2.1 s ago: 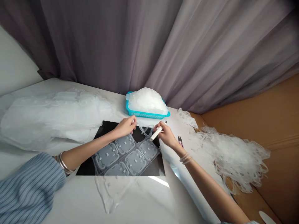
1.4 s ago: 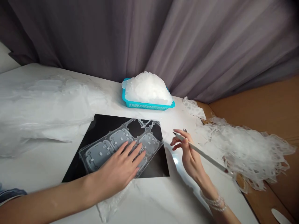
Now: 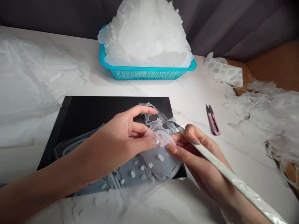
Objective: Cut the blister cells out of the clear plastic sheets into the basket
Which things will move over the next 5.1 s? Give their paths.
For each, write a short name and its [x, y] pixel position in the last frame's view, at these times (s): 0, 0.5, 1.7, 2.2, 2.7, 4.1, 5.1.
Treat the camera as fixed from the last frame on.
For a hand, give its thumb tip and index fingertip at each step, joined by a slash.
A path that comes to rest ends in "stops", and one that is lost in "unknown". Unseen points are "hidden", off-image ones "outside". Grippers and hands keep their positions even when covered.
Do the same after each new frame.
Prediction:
white craft knife: [229, 174] [222, 171] [220, 173] [223, 171] [223, 174] [248, 168] [218, 168]
clear plastic blister sheet: [124, 168] [125, 172] [124, 178] [126, 178] [126, 178] [129, 175] [119, 154]
left hand: [162, 137]/[155, 113] [161, 137]/[160, 120] [166, 142]/[164, 116] [164, 140]/[169, 118] [166, 141]/[170, 127] [161, 133]/[163, 122] [133, 199]/[150, 175]
right hand: [169, 145]/[193, 147] [170, 150]/[197, 151] [167, 151]/[195, 153] [172, 153]/[202, 154] [172, 151]/[202, 156] [193, 143]/[218, 153] [184, 131]/[195, 138]

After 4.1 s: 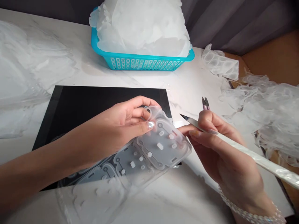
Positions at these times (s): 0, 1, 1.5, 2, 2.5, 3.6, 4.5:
white craft knife: [241, 150] [212, 154] [196, 121] outside [177, 196] outside [278, 139]
clear plastic blister sheet: [125, 162] [116, 144] [118, 135] [115, 131] [112, 132] [114, 132] [124, 134]
clear plastic blister cell: hidden [140, 159] [140, 144] [137, 142] [131, 141] [133, 140] [193, 123]
clear plastic blister cell: hidden [116, 131] [118, 120] [115, 115] [109, 117] [113, 116] [129, 121]
clear plastic blister cell: hidden [79, 153] [89, 140] [88, 134] [84, 135] [87, 133] [99, 130]
left hand: [158, 121]/[160, 111] [130, 186]/[147, 163] [144, 173]/[147, 142] [134, 185]/[135, 151] [120, 198]/[125, 160] [120, 198]/[125, 162] [122, 197]/[126, 159]
right hand: [189, 130]/[213, 138] [180, 120]/[191, 127] [178, 89]/[168, 88] [226, 145]/[220, 131] [130, 162]/[123, 160] [125, 168]/[111, 158] [214, 120]/[208, 116]

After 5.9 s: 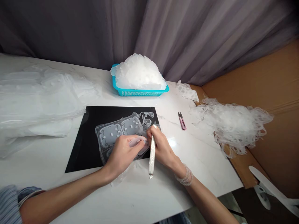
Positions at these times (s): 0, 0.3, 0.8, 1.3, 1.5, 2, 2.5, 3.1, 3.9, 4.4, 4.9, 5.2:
white craft knife: [152, 152] [156, 144] [183, 167] [185, 160] [185, 158] [159, 156] [151, 70] [164, 134] [165, 122] [141, 129] [138, 133] [139, 143]
clear plastic blister sheet: [125, 138] [126, 137] [125, 133] [125, 133] [125, 133] [125, 133] [129, 142] [132, 142] [128, 141] [128, 140] stops
clear plastic blister cell: [139, 144] [134, 142] [136, 144] [138, 143] [138, 143] [134, 136] [135, 67] hidden hidden hidden hidden hidden
clear plastic blister cell: [131, 126] [134, 124] [133, 122] [133, 122] [133, 122] [133, 124] [133, 125] [132, 126] [129, 124] stops
clear plastic blister cell: [110, 134] [112, 132] [112, 131] [112, 131] [112, 131] [113, 134] [113, 136] [116, 137] hidden hidden hidden hidden
left hand: [147, 141]/[150, 146] [139, 133]/[142, 133] [141, 135]/[145, 132] [134, 129]/[146, 128] [134, 129]/[145, 128] [125, 120]/[140, 121] [116, 117]/[120, 113] [118, 127]/[118, 127] [112, 141]/[125, 133] [118, 146]/[121, 133] [117, 148]/[121, 136] [117, 148]/[121, 136]
right hand: [150, 138]/[153, 140] [155, 131]/[159, 135] [150, 139]/[167, 146] [152, 136]/[167, 142] [150, 135]/[165, 140] [148, 144]/[144, 150] [152, 55]/[155, 58] [159, 125]/[164, 127] [143, 116]/[138, 116] [121, 128]/[117, 130] [120, 129]/[114, 131] [122, 133]/[116, 136]

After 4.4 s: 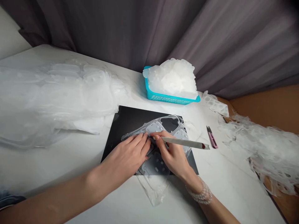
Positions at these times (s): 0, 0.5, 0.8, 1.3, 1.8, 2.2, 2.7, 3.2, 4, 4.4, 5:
white craft knife: [181, 142] [177, 147] [177, 158] [156, 176] [173, 164] [227, 132] [201, 139] [195, 151] [243, 174] [243, 178] [229, 162]
clear plastic blister sheet: [154, 148] [154, 147] [154, 146] [155, 144] [154, 146] [158, 152] [162, 157] [163, 157] [178, 162] stops
clear plastic blister cell: [155, 129] [154, 129] [155, 130] [155, 130] [156, 129] [188, 128] [165, 142] [169, 143] [174, 138] [174, 140] [177, 125]
left hand: [146, 154]/[149, 139] [143, 156]/[149, 142] [144, 156]/[149, 142] [143, 155]/[147, 144] [143, 155]/[147, 141] [145, 153]/[149, 143] [175, 135]/[172, 140] [176, 136]/[174, 143] [175, 127]/[169, 132] [179, 129]/[174, 133] [172, 121]/[169, 133]
right hand: [156, 136]/[149, 137] [154, 137]/[147, 138] [155, 141]/[148, 143] [149, 149]/[143, 136] [157, 139]/[149, 131] [209, 124]/[205, 120] [184, 122]/[187, 135] [175, 130]/[187, 136] [190, 138]/[208, 147] [190, 136]/[210, 150] [185, 133]/[200, 145]

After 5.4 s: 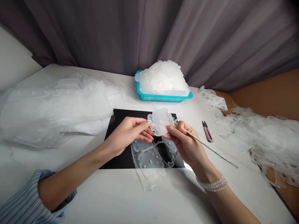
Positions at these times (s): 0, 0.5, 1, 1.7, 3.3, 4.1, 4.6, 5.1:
white craft knife: [208, 147] [215, 100] [203, 95] [176, 121] [179, 163] [230, 147] [182, 144] [186, 140]
clear plastic blister sheet: [153, 152] [153, 152] [153, 148] [156, 144] [154, 139] [146, 130] [146, 130] [149, 128]
clear plastic blister cell: [161, 122] [204, 83] hidden hidden hidden hidden hidden hidden
clear plastic blister cell: [141, 145] [141, 145] [139, 140] [145, 133] [138, 133] [133, 121] stops
left hand: [154, 121]/[155, 131] [144, 110]/[147, 120] [149, 158]/[153, 145] [154, 155]/[150, 134] [142, 142]/[147, 135] outside unknown
right hand: [170, 126]/[184, 135] [207, 86]/[215, 94] [193, 91]/[194, 96] [173, 117]/[174, 116] [171, 143]/[167, 141] [207, 134]/[202, 142] [169, 131]/[166, 131] [185, 133]/[185, 136]

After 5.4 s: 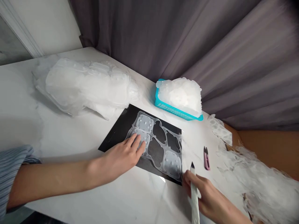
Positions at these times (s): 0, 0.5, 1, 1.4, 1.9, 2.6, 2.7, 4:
white craft knife: [194, 194] [175, 132] [164, 140] [160, 143] [152, 164] hidden hidden [237, 144]
clear plastic blister sheet: [154, 144] [149, 148] [149, 142] [149, 142] [149, 139] [154, 146] [152, 150] [159, 154]
clear plastic blister cell: [145, 123] [141, 127] [143, 127] [142, 126] [142, 126] [143, 126] [145, 126] [183, 134]
left hand: [128, 149]/[143, 142] [124, 157]/[132, 148] [139, 154]/[139, 136] [139, 156]/[137, 137] [139, 156]/[136, 137] [138, 157]/[136, 138] [138, 158]/[138, 137] [172, 130]/[177, 131]
right hand: [190, 185]/[191, 189] [156, 126]/[149, 124] [143, 137]/[137, 136] [141, 137]/[134, 136] [141, 146]/[133, 138] [148, 130]/[141, 123] unknown

